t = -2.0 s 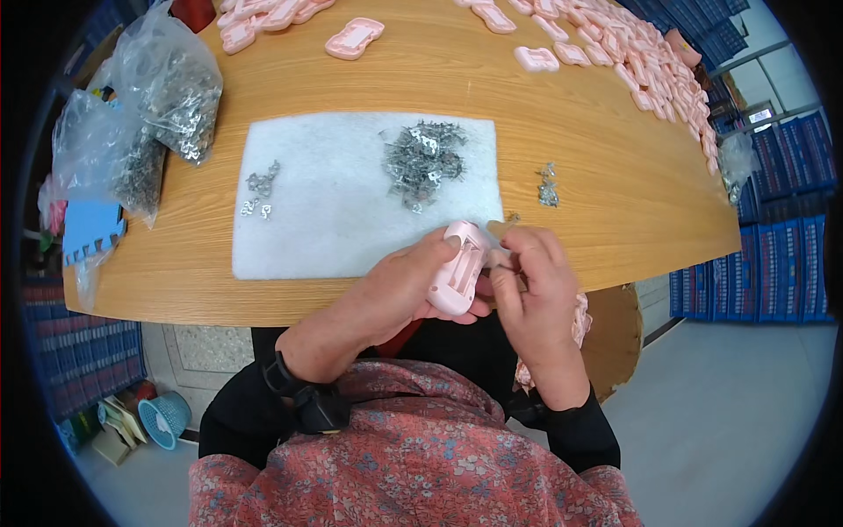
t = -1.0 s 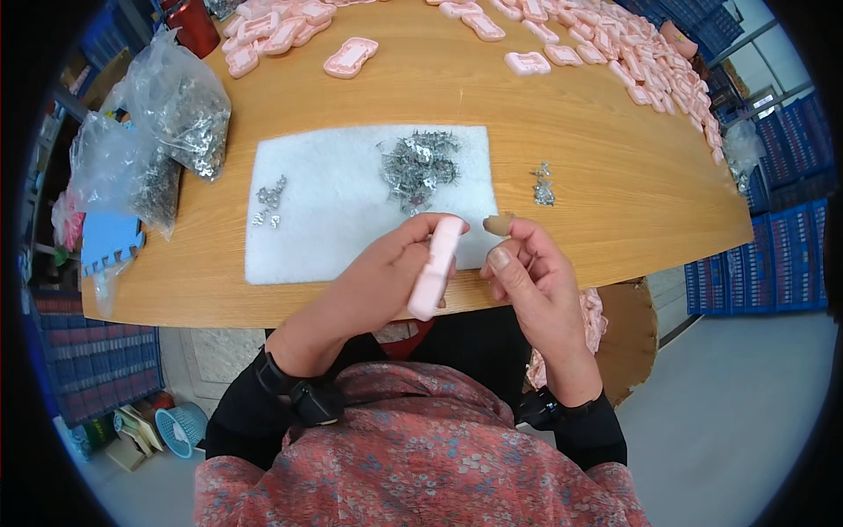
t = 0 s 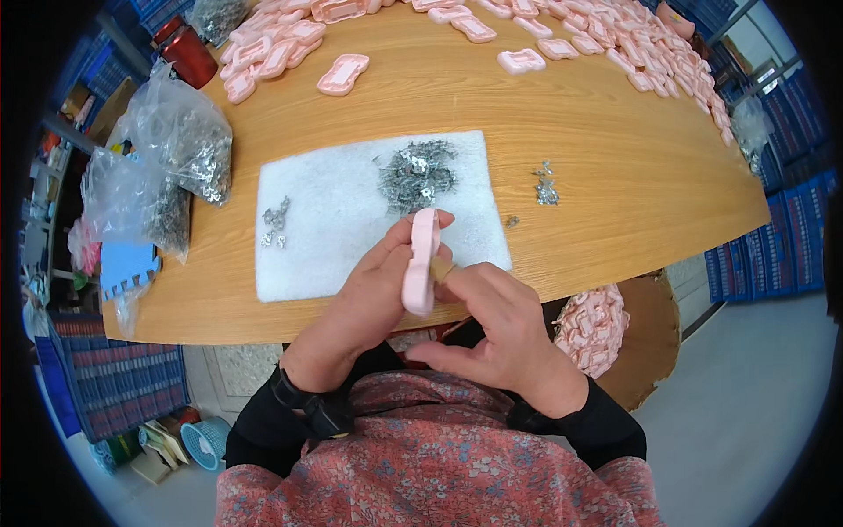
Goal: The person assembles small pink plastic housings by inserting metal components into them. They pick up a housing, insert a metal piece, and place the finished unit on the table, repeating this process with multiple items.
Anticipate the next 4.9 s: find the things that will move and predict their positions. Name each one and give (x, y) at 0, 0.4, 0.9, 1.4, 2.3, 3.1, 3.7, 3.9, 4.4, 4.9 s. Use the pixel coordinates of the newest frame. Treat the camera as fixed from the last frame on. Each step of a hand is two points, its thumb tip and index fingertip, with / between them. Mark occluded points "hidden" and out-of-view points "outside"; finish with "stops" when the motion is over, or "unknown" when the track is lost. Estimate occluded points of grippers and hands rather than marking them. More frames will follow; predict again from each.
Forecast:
pink plastic housing: (421, 261) (467, 285) (302, 333) (248, 292) (283, 258) (332, 283) (341, 281) (345, 280) (350, 283) (364, 293)
small thin metal tool: (428, 270) (382, 254) (332, 234) (306, 232) (349, 243) (358, 246) (366, 244) (367, 244) (385, 240) (403, 236)
small metal battery contact: (281, 240) (281, 240) (281, 240) (282, 245) (301, 255) (314, 256) (326, 254) (331, 254) hidden hidden
left hand: (427, 237)/(450, 223) (416, 252)/(439, 225) (289, 312)/(339, 289) (243, 280)/(256, 243) (295, 255)/(293, 211) (299, 243)/(348, 231) (308, 241)/(355, 231) (312, 238)/(362, 230) (314, 241)/(366, 233) (362, 280)/(362, 239)
right hand: (427, 322)/(441, 284) (502, 299)/(497, 278) (324, 242)/(321, 228) (305, 238)/(303, 229) (325, 259)/(330, 245) (340, 257)/(343, 242) (358, 253)/(359, 242) (358, 254)/(364, 242) (360, 249)/(365, 247) (371, 261)/(378, 250)

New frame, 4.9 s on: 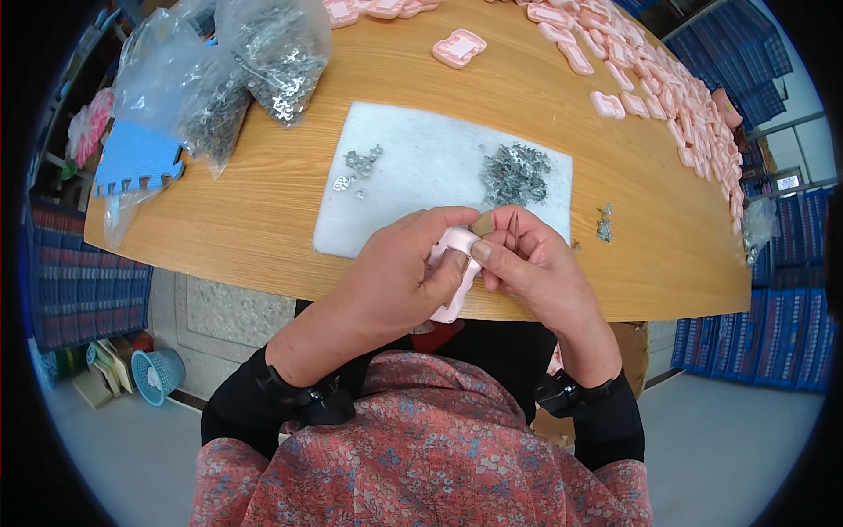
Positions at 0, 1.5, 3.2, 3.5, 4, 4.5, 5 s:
pink plastic housing: (453, 273) (442, 275) (350, 260) (322, 256) (379, 257) (407, 250) (434, 221)
small thin metal tool: (515, 231) (522, 260) (468, 207) (542, 193) (521, 228) (500, 211) (530, 215)
left hand: (454, 259)/(465, 219) (455, 242)/(490, 252) (334, 227)/(387, 210) (312, 229)/(360, 205) (395, 237)/(423, 213) (429, 231)/(449, 211) (469, 222)/(469, 189)
right hand: (478, 244)/(478, 234) (477, 262)/(485, 243) (457, 209)/(462, 198) (520, 195)/(522, 187) (512, 228)/(513, 218) (506, 216)/(506, 208) (509, 216)/(514, 215)

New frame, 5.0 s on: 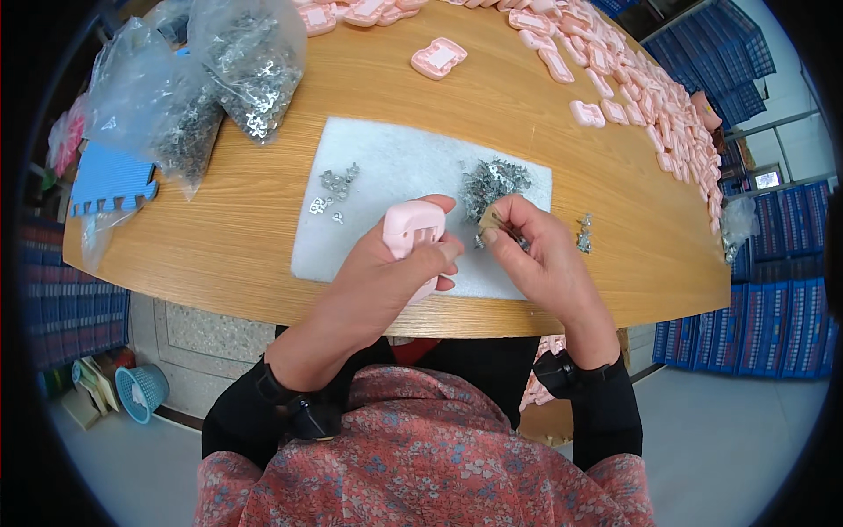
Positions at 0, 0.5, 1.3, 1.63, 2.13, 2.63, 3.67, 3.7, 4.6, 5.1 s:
pink plastic housing: (415, 244) (428, 232) (446, 241) (437, 277) (447, 291) (449, 292) (439, 295) (439, 297) (601, 353) hidden
small thin metal tool: (511, 235) (504, 242) (514, 263) (515, 258) (498, 265) (506, 268) (522, 275) (520, 276) hidden hidden
small metal battery contact: (479, 241) (474, 254) (475, 274) (481, 256) (468, 263) hidden hidden hidden hidden hidden
left hand: (451, 246)/(450, 208) (469, 247)/(465, 206) (469, 274)/(482, 222) (422, 211)/(483, 235) (438, 230)/(492, 257) (438, 229)/(487, 256) (460, 268)/(486, 271) (462, 272)/(487, 273) (529, 264)/(531, 249) (452, 54)/(446, 21)
right hand: (490, 236)/(495, 234) (480, 254)/(484, 257) (485, 269)/(492, 274) (494, 258)/(490, 253) (478, 268)/(483, 260) (482, 262)/(484, 253) (482, 280)/(483, 267) (479, 282)/(482, 269) (621, 356)/(615, 348) (623, 365)/(621, 360)

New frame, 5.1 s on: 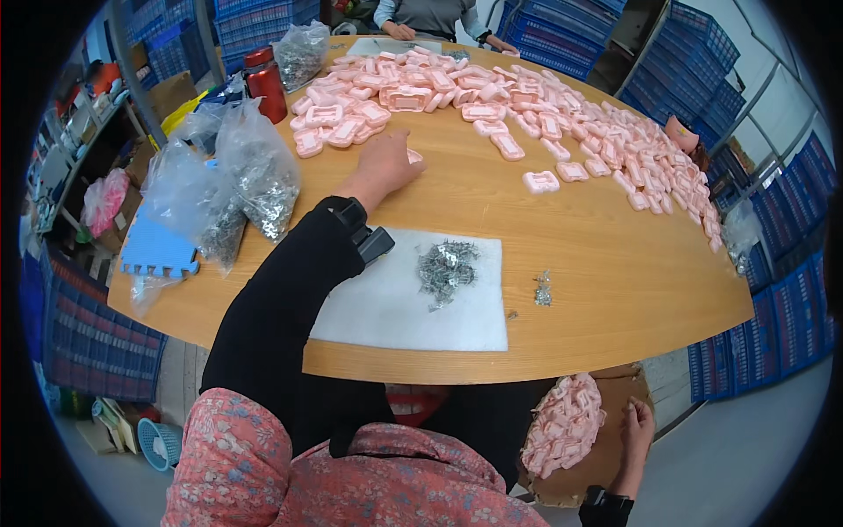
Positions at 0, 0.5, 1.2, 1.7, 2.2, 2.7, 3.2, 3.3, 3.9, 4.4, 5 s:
pink plastic housing: (411, 158) (398, 166) (373, 317) (409, 330) (391, 323) (396, 327) (402, 325) stops
small thin metal tool: hidden hidden (529, 314) (527, 312) (456, 313) (425, 303) (426, 304) (426, 302) hidden hidden (466, 299)
small metal battery contact: (512, 314) (512, 314) (513, 310) (496, 306) (411, 306) (393, 301) (397, 297) (396, 296) hidden hidden hidden
left hand: (412, 159)/(405, 132) (415, 146)/(411, 140) (365, 287)/(397, 280) (390, 285)/(436, 294) (371, 286)/(417, 286) (378, 288)/(419, 291) (386, 284)/(424, 293) (386, 283)/(424, 293) (382, 284)/(424, 296) (384, 288)/(420, 286) (397, 309)/(421, 292)
right hand: (631, 406)/(629, 402) (590, 337)/(591, 335) (522, 317)/(527, 309) (506, 312)/(513, 315) (431, 314)/(438, 306) (414, 308)/(421, 301) (415, 304)/(420, 298) (413, 304)/(419, 297) (413, 306)/(413, 295) (415, 299)/(415, 297) (432, 303)/(435, 293)

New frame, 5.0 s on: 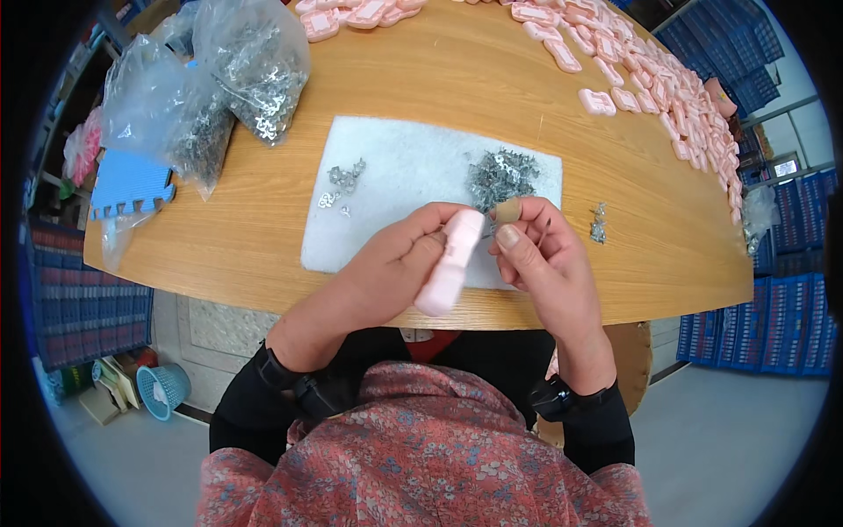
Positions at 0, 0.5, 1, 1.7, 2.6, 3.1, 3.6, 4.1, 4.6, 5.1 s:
pink plastic housing: (450, 262) (427, 251) (448, 243) (461, 294) (392, 275) (374, 273) (432, 250) (451, 240) (450, 256) (453, 270)
small thin metal tool: (543, 235) (509, 272) hidden hidden (606, 221) (503, 240) (534, 246) (532, 248) (531, 249) (495, 247)
small metal battery contact: hidden hidden hidden hidden (591, 208) (486, 234) (494, 235) (490, 245) (481, 237) (470, 243)
left hand: (446, 238)/(474, 216) (441, 220)/(476, 213) (457, 228)/(471, 201) (483, 259)/(494, 262) (391, 242)/(425, 227) (381, 251)/(406, 225) (460, 239)/(462, 207) (484, 245)/(480, 197) (429, 199)/(484, 215) (444, 215)/(488, 235)
right hand: (500, 236)/(499, 220) (481, 264)/(477, 240) (449, 301)/(466, 257) (600, 227)/(600, 218) (592, 217)/(595, 210) (498, 240)/(498, 228) (501, 246)/(507, 237) (497, 255)/(500, 253) (495, 246)/(502, 241) (481, 249)/(490, 241)

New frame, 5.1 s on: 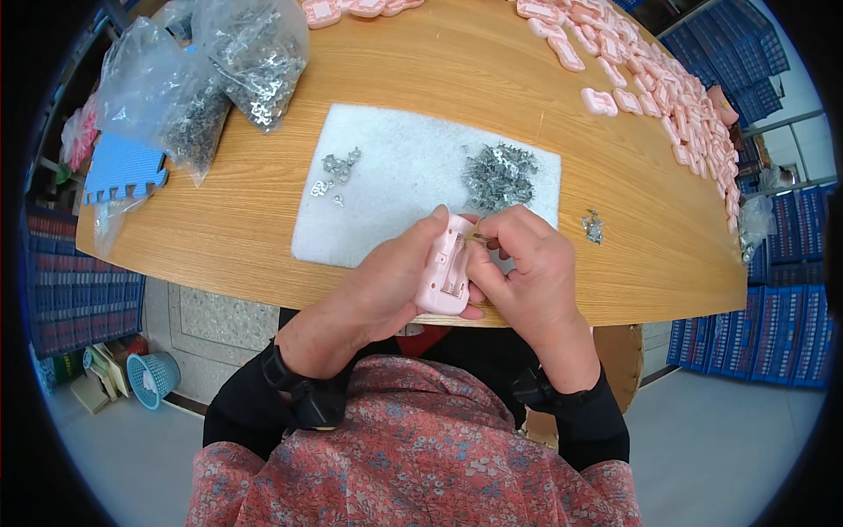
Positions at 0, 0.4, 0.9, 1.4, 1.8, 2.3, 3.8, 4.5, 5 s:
pink plastic housing: (447, 265) (451, 266) (463, 280) (430, 256) (434, 263) (399, 272) (395, 267) (413, 278) (403, 276)
small thin metal tool: (490, 242) (508, 256) (511, 255) (514, 254) (517, 253) hidden (447, 239) hidden hidden
small metal battery contact: (339, 199) (339, 199) (339, 199) (339, 199) (339, 199) (339, 199) (391, 236) hidden hidden
left hand: (439, 208)/(483, 230) (443, 210)/(476, 214) (463, 258)/(474, 218) (446, 222)/(477, 226) (450, 229)/(484, 236) (393, 237)/(438, 224) (366, 206)/(412, 196) (403, 252)/(418, 212) (410, 244)/(429, 238)
right hand: (475, 244)/(485, 236) (475, 244)/(478, 226) (485, 253)/(485, 246) (487, 256)/(489, 235) (473, 249)/(478, 231) (486, 238)/(488, 225) (426, 245)/(431, 228) (437, 249)/(437, 229) (462, 250)/(460, 222)

